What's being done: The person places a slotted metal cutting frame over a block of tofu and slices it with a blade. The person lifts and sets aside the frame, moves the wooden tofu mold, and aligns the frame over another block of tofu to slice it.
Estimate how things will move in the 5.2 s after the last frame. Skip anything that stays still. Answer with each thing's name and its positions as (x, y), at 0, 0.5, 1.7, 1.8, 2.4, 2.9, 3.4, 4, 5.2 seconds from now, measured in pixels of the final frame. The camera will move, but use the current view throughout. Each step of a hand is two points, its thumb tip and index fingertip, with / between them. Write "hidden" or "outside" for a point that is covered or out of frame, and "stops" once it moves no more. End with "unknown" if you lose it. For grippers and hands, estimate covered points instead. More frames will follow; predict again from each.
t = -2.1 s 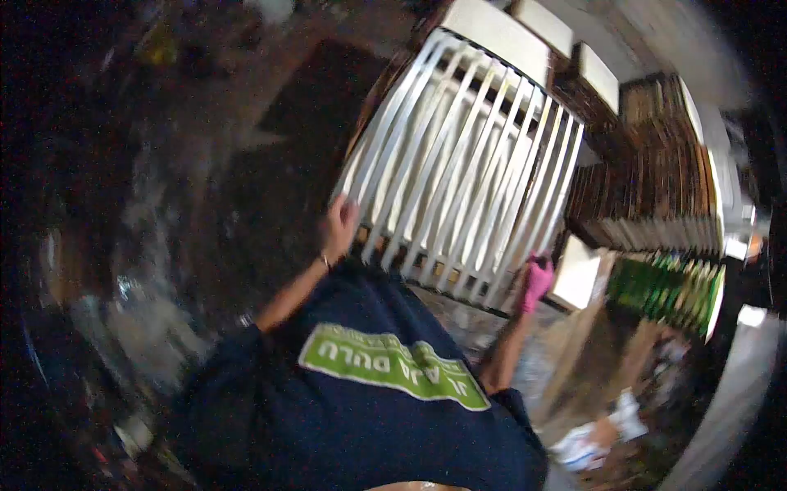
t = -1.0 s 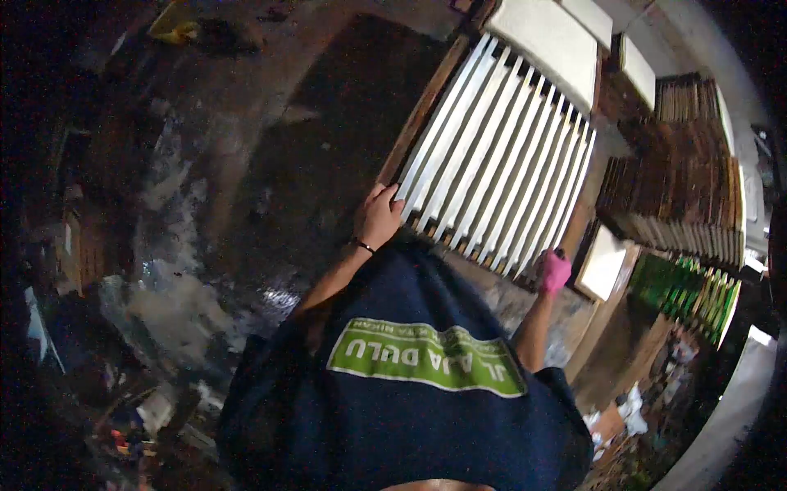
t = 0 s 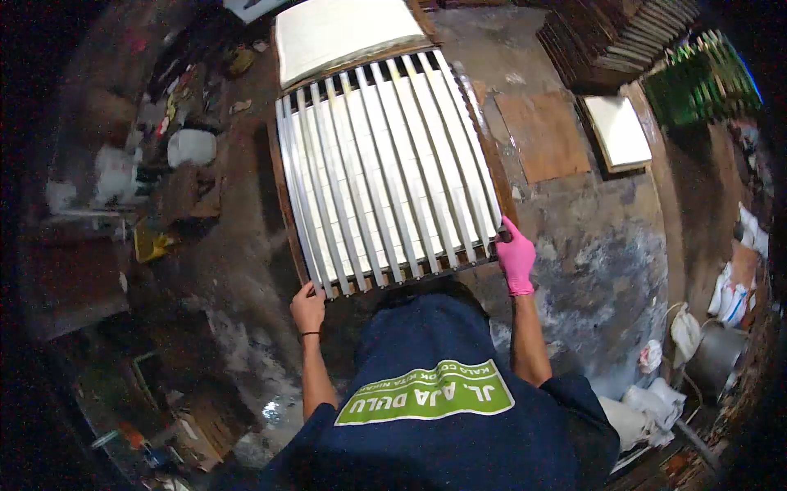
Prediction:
slotted metal cutting frame: (384, 172) (395, 169) (354, 179) (357, 180) (365, 187) (354, 182) (366, 191) (364, 184) (363, 183)
dark-handled knife: (504, 234) (501, 240) (289, 98) (287, 107) (330, 317) (315, 109) (332, 255) (334, 123) (329, 99)
left hand: (321, 290)/(315, 283) (314, 292)/(307, 285) (302, 195)/(269, 174) (305, 195)/(267, 177) (309, 192)/(277, 175) (303, 198)/(298, 177) (302, 195)/(299, 175) (316, 186)/(306, 163) (317, 183)/(309, 163)
right hand: (497, 237)/(505, 217) (499, 247)/(504, 218) (277, 98)/(284, 94) (275, 110)/(282, 102) (325, 315)/(322, 298) (300, 111)/(309, 107) (327, 260)/(325, 242) (323, 124)/(328, 122) (318, 99)/(324, 90)

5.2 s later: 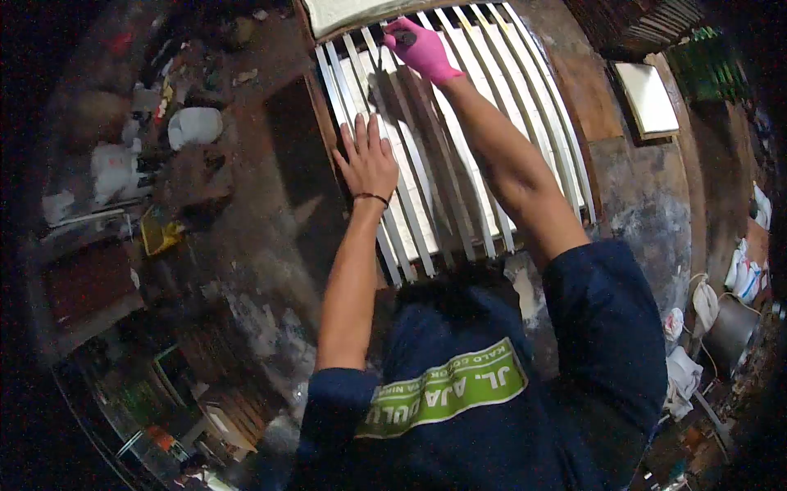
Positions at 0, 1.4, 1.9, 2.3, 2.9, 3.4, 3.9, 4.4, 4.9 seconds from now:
slotted metal cutting frame: (445, 141) (454, 132) (461, 133) (462, 131) (459, 134) (457, 129) (456, 123) (468, 143) (463, 123)
dark-handled knife: (400, 41) (467, 24) (485, 195) (544, 214) (475, 93) (566, 236) (460, 18) (555, 268) outside
left hand: (384, 141)/(373, 116) (427, 123)/(413, 97) stops
right hand: (386, 39)/(391, 30) (453, 24)/(456, 20) (476, 198)/(477, 179) (522, 200)/(523, 203) (463, 95)/(464, 83) (547, 224)/(549, 221) (451, 15)/(454, 13) (545, 258)/(547, 250) outside

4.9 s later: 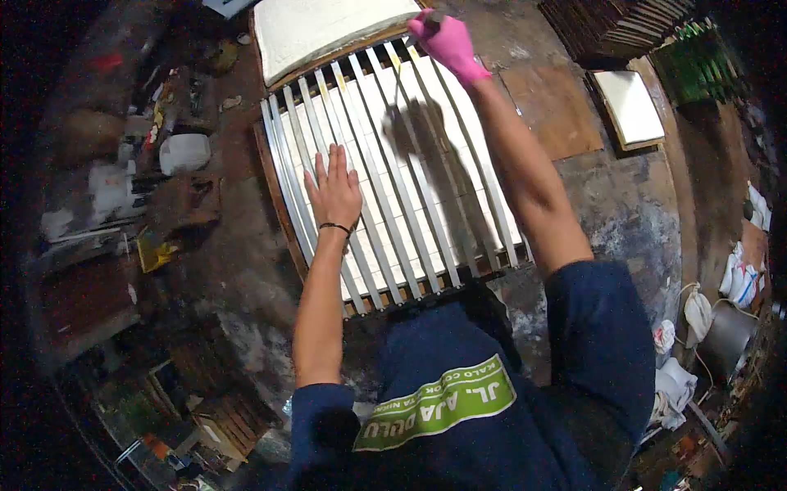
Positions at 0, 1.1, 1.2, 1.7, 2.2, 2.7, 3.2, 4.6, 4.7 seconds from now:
slotted metal cutting frame: (387, 169) (396, 165) (394, 165) (400, 171) (395, 162) (392, 164) (404, 174) (255, 178) (235, 142)
dark-handled knife: (424, 27) (489, 62) (438, 34) (497, 227) (544, 103) (481, 131) (563, 279) (465, 243) (410, 200)
left hand: (352, 172)/(339, 147) (352, 172)/(340, 147) (352, 172)/(341, 146) (352, 172)/(342, 147) (352, 172)/(342, 146) (352, 171)/(341, 145) (340, 179)/(326, 159) (200, 263)/(201, 246) (189, 231)/(189, 217)
right hand: (409, 26)/(418, 26) (468, 57)/(472, 59) (428, 27)/(435, 30) (486, 222)/(488, 215) (520, 90)/(518, 94) (473, 129)/(474, 121) (548, 270)/(552, 261) (435, 219)/(465, 213) (382, 180)/(416, 170)

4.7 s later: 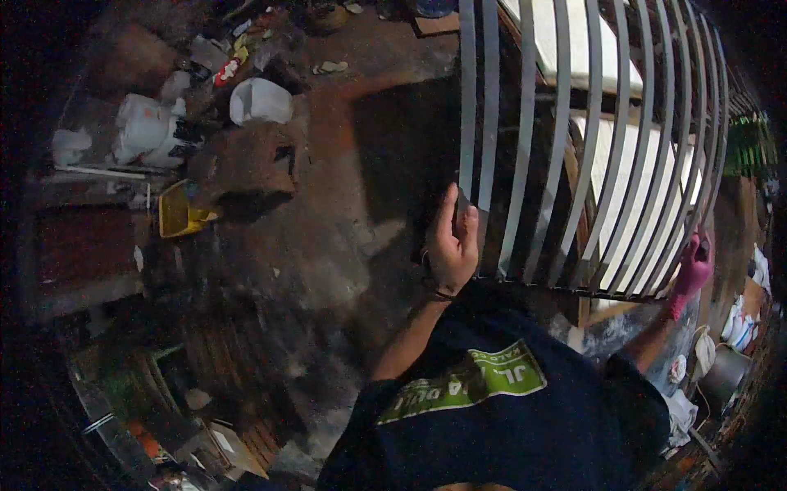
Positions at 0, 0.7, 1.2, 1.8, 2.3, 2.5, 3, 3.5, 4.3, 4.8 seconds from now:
slotted metal cutting frame: (609, 141) outside outside outside outside (569, 0) (574, 16) (573, 18) (565, 29) (562, 23)
dark-handled knife: (701, 250) (649, 115) (617, 93) outside outside outside (482, 4) outside outside outside
left hand: (470, 209)/(452, 185) outside outside outside outside outside (595, 2)/(602, 9) outside stops
right hand: (694, 234)/(695, 231) (643, 102)/(650, 112) (614, 82)/(626, 99) outside outside outside (491, 2)/(479, 9) outside/(466, 0) outside outside

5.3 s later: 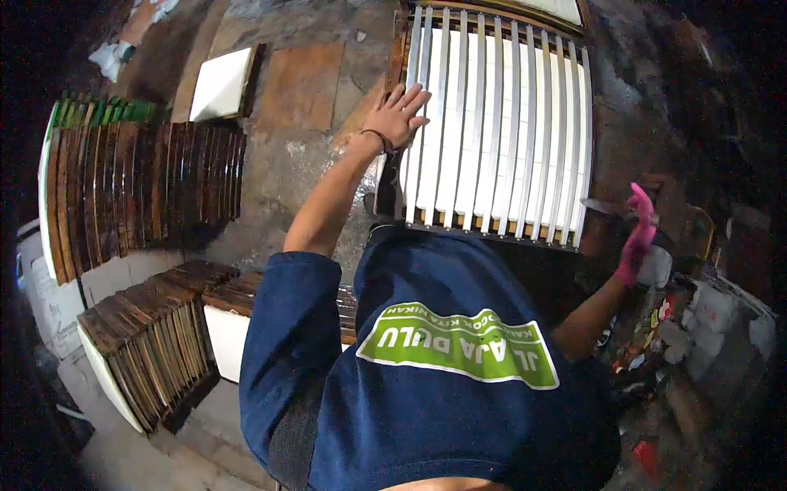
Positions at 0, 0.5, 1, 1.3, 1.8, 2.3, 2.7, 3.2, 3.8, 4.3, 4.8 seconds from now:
dark-handled knife: (611, 209) (481, 26) (433, 69) (424, 197) (482, 117) (449, 83) (442, 246) (503, 28) (460, 235) (537, 58) (489, 156)
left hand: (426, 118)/(426, 91) (419, 115)/(421, 91) (417, 116)/(420, 95) (419, 115)/(421, 95) (419, 115)/(421, 94) (418, 116)/(421, 95) (419, 116)/(421, 95) (443, 110)/(440, 83) (441, 112)/(439, 87) (461, 117)/(459, 90) (460, 117)/(459, 91)
right hand: (641, 206)/(634, 186) (475, 18)/(475, 20) (423, 68)/(429, 56) (413, 201)/(420, 183) (468, 112)/(472, 109) (441, 85)/(448, 74) (436, 245)/(440, 235) (488, 26)/(492, 24) (450, 231)/(457, 218) (526, 52)/(527, 52) (477, 157)/(484, 141)

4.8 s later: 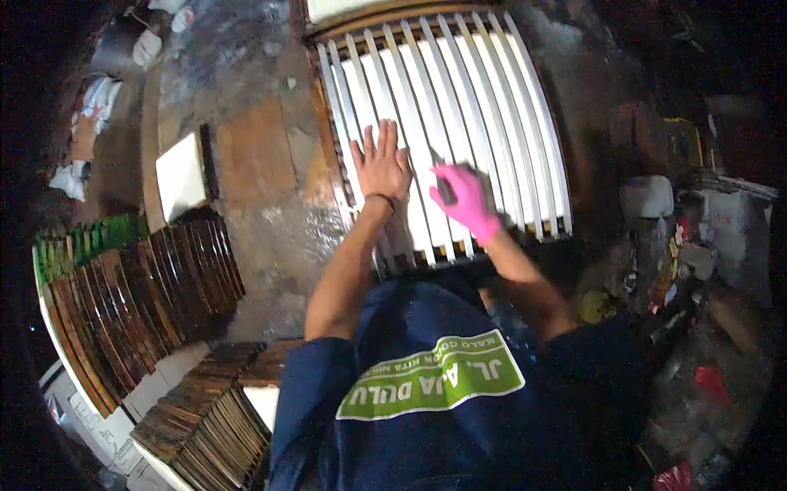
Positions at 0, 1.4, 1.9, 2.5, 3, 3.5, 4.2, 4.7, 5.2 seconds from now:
slotted metal cutting frame: (443, 137) (458, 152) (445, 136) (457, 144) (450, 135) (454, 132) (459, 131) (453, 130) (459, 139)
dark-handled knife: (444, 183) (491, 283) (467, 27) (502, 249) (518, 53) (496, 129) (558, 65) (513, 121) (578, 223)
right hand: (432, 188)/(433, 169) (481, 277)/(484, 268) (452, 28)/(455, 26) (490, 246)/(494, 233) (505, 50)/(506, 48) (485, 127)/(489, 114) (544, 60)/(542, 62) (500, 120)/(503, 106) (568, 217)/(568, 215)

